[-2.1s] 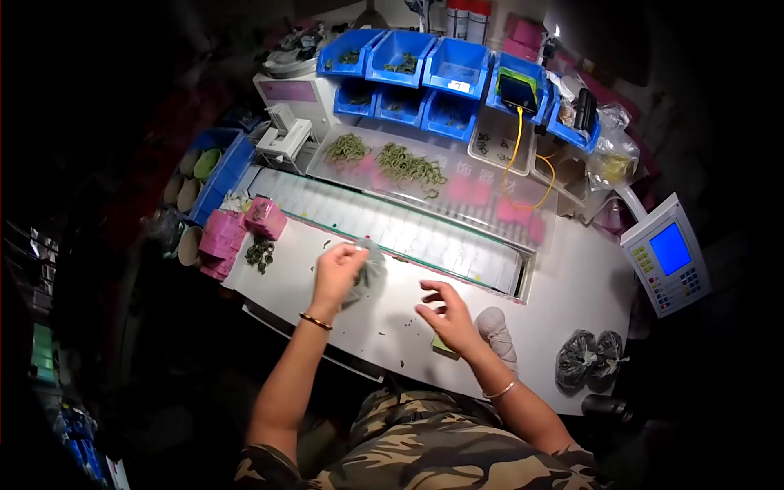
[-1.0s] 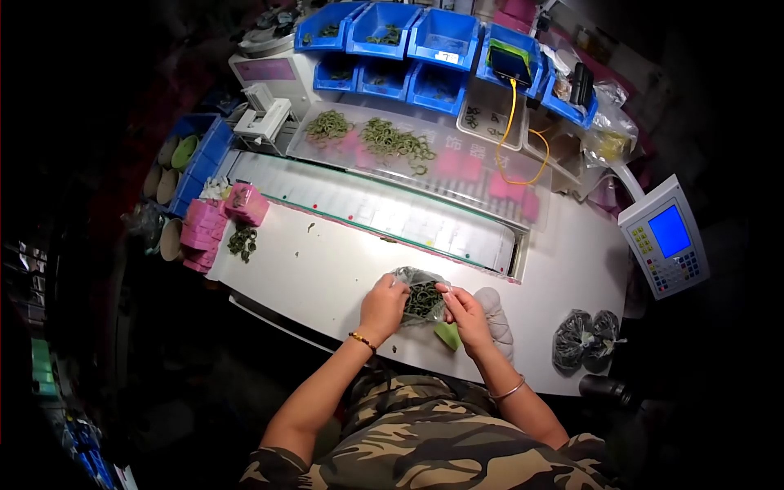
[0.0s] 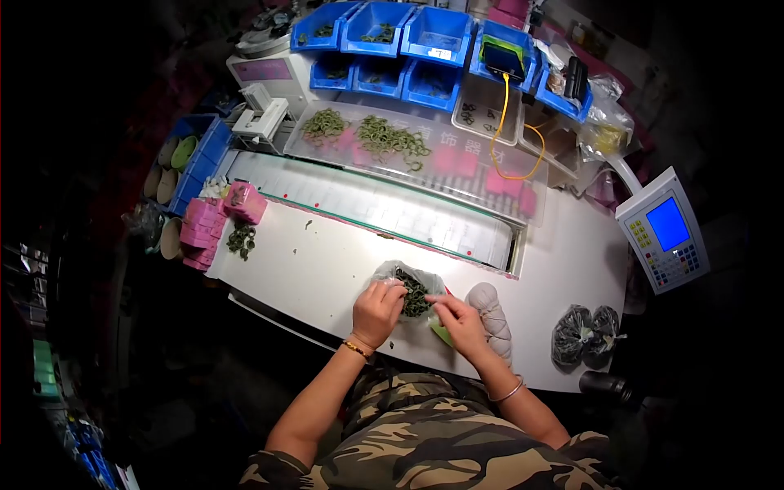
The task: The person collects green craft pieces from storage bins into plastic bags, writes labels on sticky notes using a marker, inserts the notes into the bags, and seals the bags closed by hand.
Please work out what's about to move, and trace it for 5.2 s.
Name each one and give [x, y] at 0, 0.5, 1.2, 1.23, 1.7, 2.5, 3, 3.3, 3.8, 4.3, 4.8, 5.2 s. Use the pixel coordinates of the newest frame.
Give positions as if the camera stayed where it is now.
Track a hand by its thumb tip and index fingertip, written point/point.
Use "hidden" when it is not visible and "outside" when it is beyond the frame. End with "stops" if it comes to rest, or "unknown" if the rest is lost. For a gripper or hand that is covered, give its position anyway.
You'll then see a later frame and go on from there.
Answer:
clear plastic bag of green pieces: [409, 293] [404, 299] [406, 302] [407, 301] [402, 299] [411, 301] [403, 302] [409, 301] [425, 306] [427, 301] [408, 298] [415, 302]
blue plastic storage bin: [431, 85] [431, 85] [431, 85] [431, 85] [431, 85] [429, 85] [421, 108] [404, 208] [415, 286] [413, 280] [409, 155] [428, 95]
left hand: [401, 296]/[404, 291] [370, 303]/[373, 300] [384, 295]/[391, 285] [386, 293]/[392, 283] [402, 154]/[400, 152] [434, 87]/[434, 93] [410, 128]/[405, 133] [363, 231]/[361, 242] [389, 320]/[374, 281] [390, 318]/[374, 275] [372, 180]/[370, 196] [421, 104]/[421, 113]
right hand: [435, 308]/[427, 300] [432, 338]/[428, 333] [436, 319]/[428, 311] [437, 317]/[429, 309] [439, 314]/[429, 306] [438, 325]/[429, 309] [436, 315]/[428, 300] [450, 301]/[439, 290] [452, 294]/[444, 282] [454, 294]/[446, 281] [439, 315]/[431, 305] [438, 339]/[435, 320]

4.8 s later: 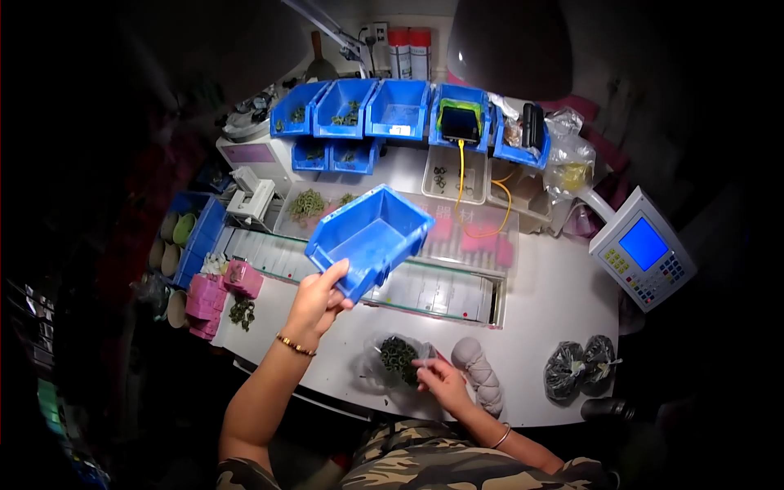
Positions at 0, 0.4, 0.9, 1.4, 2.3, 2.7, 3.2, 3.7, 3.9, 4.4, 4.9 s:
clear plastic bag of green pieces: [394, 359] [400, 362] [402, 363] [402, 363] [402, 363] [388, 348] [339, 326] [327, 326] stops
blue plastic storage bin: [370, 241] [391, 173] [393, 155] [397, 152] [400, 159] stops
green sticky note pad: hidden hidden [442, 383] [435, 383] [437, 381] [427, 374] [425, 372] [432, 374] [425, 339] [404, 336] [404, 336]
red marker pen: [441, 357] [441, 357] [441, 357] [441, 357] [441, 357] [441, 357] [432, 349] [456, 339] [464, 342] [441, 348] [478, 323]
left hand: [343, 264]/[343, 278] [386, 182]/[388, 190] [396, 153]/[397, 163] [401, 152]/[404, 161] [452, 237]/[444, 223] [377, 361]/[383, 353] [338, 330]/[345, 325] [421, 372]/[428, 365] [414, 360]/[419, 349] [425, 361]/[423, 355] [416, 357]/[421, 364]
right hand: [420, 373]/[413, 364] [419, 394]/[415, 377] [454, 387]/[457, 376] [436, 399]/[441, 383] [442, 392]/[443, 377] [429, 387]/[432, 372] [442, 354]/[440, 351] [457, 328]/[456, 333] [478, 328]/[468, 337] [454, 331]/[445, 343] [484, 311]/[482, 320]

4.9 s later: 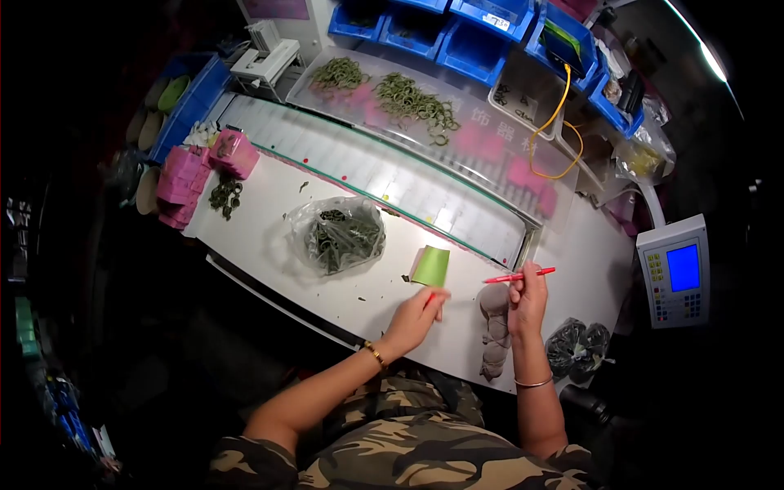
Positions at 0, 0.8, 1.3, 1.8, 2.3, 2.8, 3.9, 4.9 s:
red marker pen: [519, 276] [463, 275] [452, 290] [446, 288] [443, 290] [441, 291] [443, 291] [450, 295]
left hand: [440, 297]/[442, 305] [427, 291]/[431, 261] [421, 285]/[429, 254] [414, 279]/[428, 252] stops
right hand: [530, 263]/[525, 273] [450, 270]/[452, 270] [435, 281]/[436, 278] [423, 278]/[430, 278] [421, 281]/[429, 280] [420, 280]/[428, 281] [423, 280]/[430, 279] [431, 281]/[438, 280]

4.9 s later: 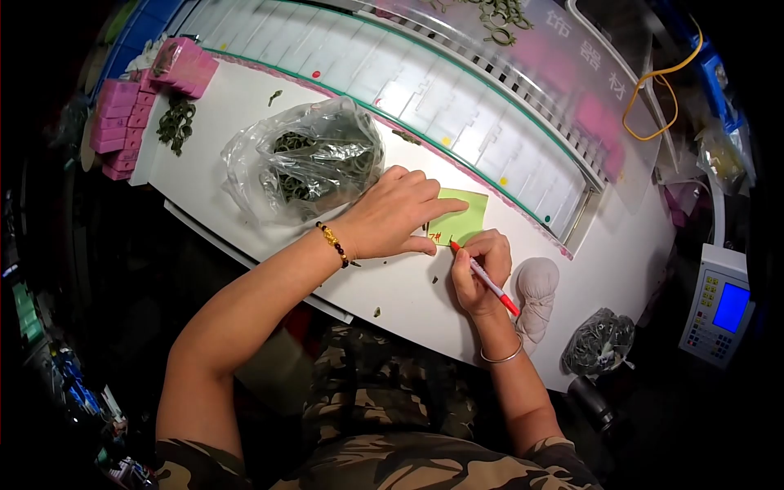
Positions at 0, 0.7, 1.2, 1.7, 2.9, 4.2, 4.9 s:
green sticky note pad: [457, 217] [457, 218] [458, 218] [469, 209] [471, 223] [477, 221] [481, 221]
red marker pen: [485, 278] [493, 278] [492, 280] [531, 271] [502, 325] [465, 312] [465, 312]
left hand: [431, 248]/[463, 206] [430, 249]/[464, 206] [430, 248]/[464, 206] [447, 266]/[470, 187] [479, 343]/[508, 279] [452, 248]/[450, 225] [454, 241]/[446, 228]
right hand: [459, 251]/[471, 253] [468, 249]/[478, 252] [467, 252]/[477, 255] [504, 251]/[516, 243] [462, 325]/[452, 322] [483, 237]/[487, 224] [481, 238]/[484, 222]

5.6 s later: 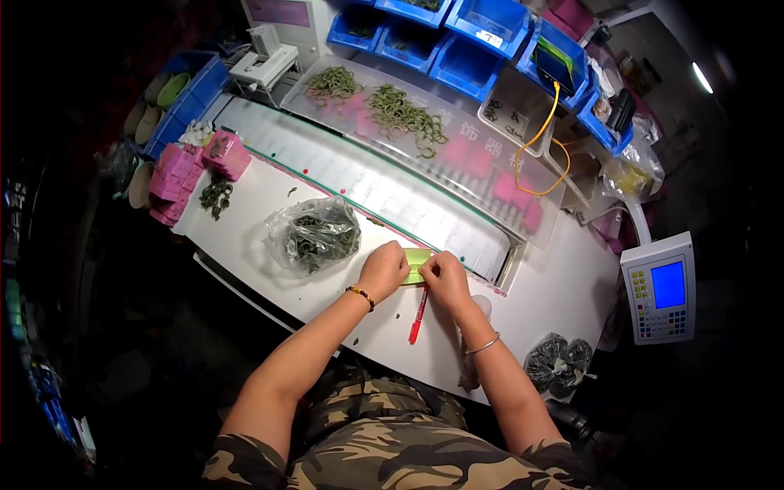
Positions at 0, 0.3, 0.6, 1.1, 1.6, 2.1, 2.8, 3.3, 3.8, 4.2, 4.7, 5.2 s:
clear plastic bag of green pieces: [315, 235] [315, 235] [315, 235] [315, 235] [315, 235] [315, 235] [315, 235] [313, 232] [310, 234] [319, 236] [316, 239] [351, 293]
green paper label strip: hidden hidden hidden hidden hidden hidden [343, 288] [294, 234] [291, 234] [307, 224] [308, 236] hidden
left hand: [405, 265]/[398, 267] [409, 268]/[401, 269] [407, 267]/[405, 259] [405, 262]/[409, 259] [422, 271]/[422, 269] [420, 280]/[427, 274] [338, 306]/[336, 301] [291, 252]/[289, 250] [289, 252]/[286, 250] [298, 241]/[295, 230] [267, 236]/[264, 239] [354, 312]/[353, 277]
right hand: [424, 269]/[430, 269] [423, 270]/[431, 271] [424, 271]/[431, 271] [430, 271]/[431, 267] [430, 275]/[431, 271] [432, 282]/[430, 274] [433, 285]/[427, 276] [312, 249]/[307, 226] [313, 232]/[315, 228] [336, 241]/[338, 238] [337, 247]/[337, 241] [350, 303]/[348, 298]

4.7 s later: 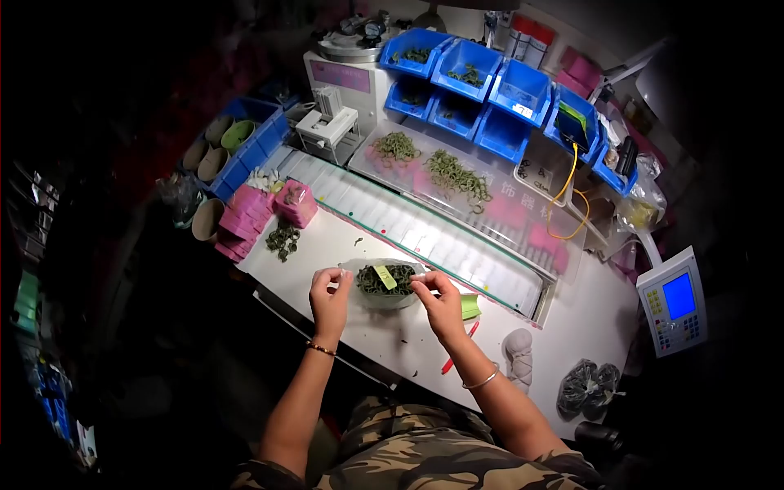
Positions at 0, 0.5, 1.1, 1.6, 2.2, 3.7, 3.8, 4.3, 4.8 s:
clear plastic bag of green pieces: [385, 282] [415, 328] [430, 336] [425, 326] [427, 324] [423, 317] [423, 316] [420, 306] [421, 309]
green paper label strip: [386, 277] hidden hidden hidden hidden [426, 304] [425, 303] [425, 295] [426, 297]
left hand: [349, 275]/[345, 278] [423, 340]/[423, 311] [430, 318]/[427, 330] [430, 305]/[434, 301] [436, 319]/[427, 303] [403, 316]/[395, 318] [408, 310]/[401, 313] [427, 311]/[427, 310] [428, 313]/[430, 313]
right hand: [414, 284]/[413, 280] [425, 329]/[425, 324] [429, 328]/[435, 318] [428, 332]/[436, 325] [441, 310]/[447, 316] [456, 315]/[464, 316] [453, 312]/[461, 313] [425, 317]/[433, 314] [431, 317]/[433, 311]

